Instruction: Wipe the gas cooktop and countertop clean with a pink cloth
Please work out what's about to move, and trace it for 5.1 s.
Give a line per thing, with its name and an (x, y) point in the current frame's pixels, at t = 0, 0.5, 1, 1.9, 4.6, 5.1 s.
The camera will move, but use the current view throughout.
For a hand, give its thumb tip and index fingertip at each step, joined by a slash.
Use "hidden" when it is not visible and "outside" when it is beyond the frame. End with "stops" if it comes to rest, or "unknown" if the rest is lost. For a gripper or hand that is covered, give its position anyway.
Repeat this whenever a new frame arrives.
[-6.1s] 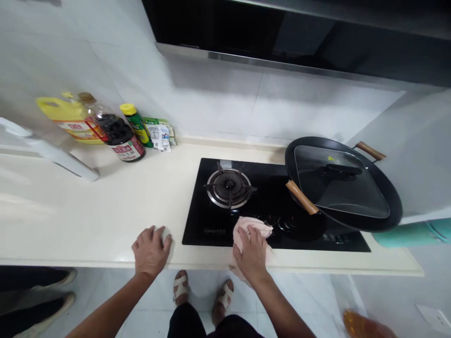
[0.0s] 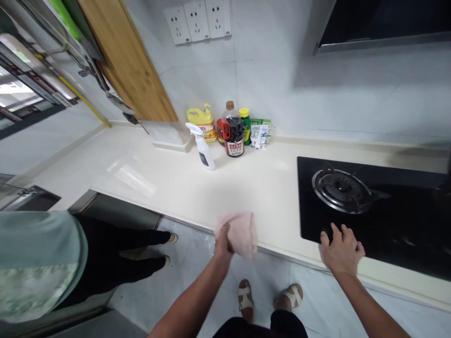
pink cloth: (238, 232) (208, 215) (179, 199) (215, 185) (281, 200) (242, 165)

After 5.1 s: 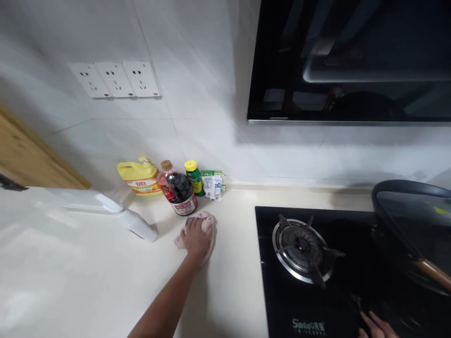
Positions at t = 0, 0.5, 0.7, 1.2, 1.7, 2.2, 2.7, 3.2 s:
pink cloth: (197, 231) (245, 244) (246, 221) (262, 211) (259, 249) (291, 282) (278, 280) (306, 302)
left hand: (209, 227)/(204, 220) (249, 244)/(247, 235) (253, 219)/(251, 212) (271, 216)/(269, 208) (268, 264)/(269, 251) (312, 318)/(315, 296) (285, 306)/(289, 291) outside/(326, 302)

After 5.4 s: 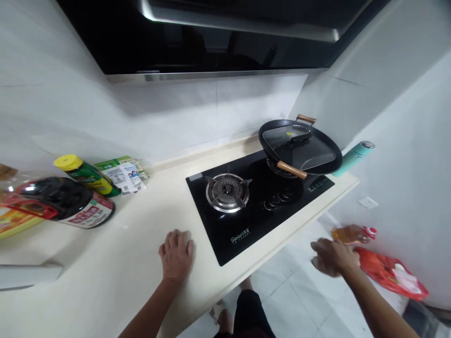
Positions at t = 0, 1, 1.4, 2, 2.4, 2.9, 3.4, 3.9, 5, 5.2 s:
pink cloth: (324, 265) (260, 223) (214, 242) (282, 222) (308, 199) (295, 209) (249, 224) (256, 189) (257, 170) (247, 166)
right hand: (315, 244)/(320, 243) (259, 227)/(263, 213) (203, 258)/(206, 242) (287, 224)/(287, 214) (312, 192)/(316, 191) (294, 212)/(295, 206) (256, 239)/(249, 227) (261, 189)/(254, 183) (258, 172)/(260, 169) (246, 168)/(249, 165)

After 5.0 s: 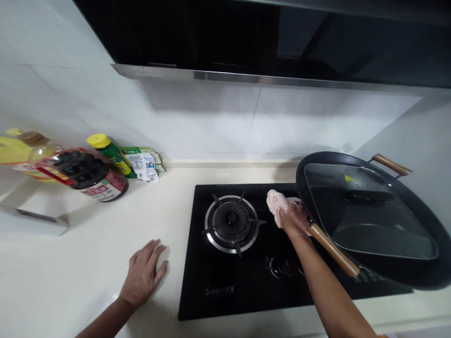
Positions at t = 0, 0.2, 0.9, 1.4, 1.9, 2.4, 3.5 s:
pink cloth: (281, 206) (270, 194) (229, 186) (199, 194) (231, 199) (264, 205) (273, 207)
right hand: (281, 209)/(286, 205) (268, 197)/(273, 194) (230, 192)/(226, 181) (206, 202)/(197, 190) unknown

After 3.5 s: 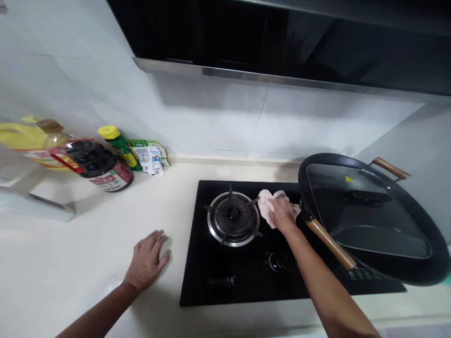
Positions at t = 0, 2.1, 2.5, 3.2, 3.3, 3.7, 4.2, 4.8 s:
pink cloth: (273, 206) (255, 204) (229, 188) (212, 196) (221, 190) (258, 211) (219, 251) (193, 229)
black metal burner grate: (233, 217) (187, 195) (166, 207) (150, 214) (151, 215) (157, 217) (166, 213) (163, 213)
left hand: (166, 251)/(167, 239) (168, 199)/(168, 214) (146, 215)/(143, 223) (124, 222)/(119, 250) (125, 224)/(119, 253) (134, 222)/(128, 250) (148, 218)/(136, 243) (143, 220)/(134, 246)
right hand: (270, 212)/(268, 202) (252, 208)/(251, 199) (227, 194)/(225, 187) (213, 210)/(210, 204) (219, 201)/(218, 197) (252, 208)/(252, 206) (213, 250)/(217, 243) (186, 232)/(191, 224)

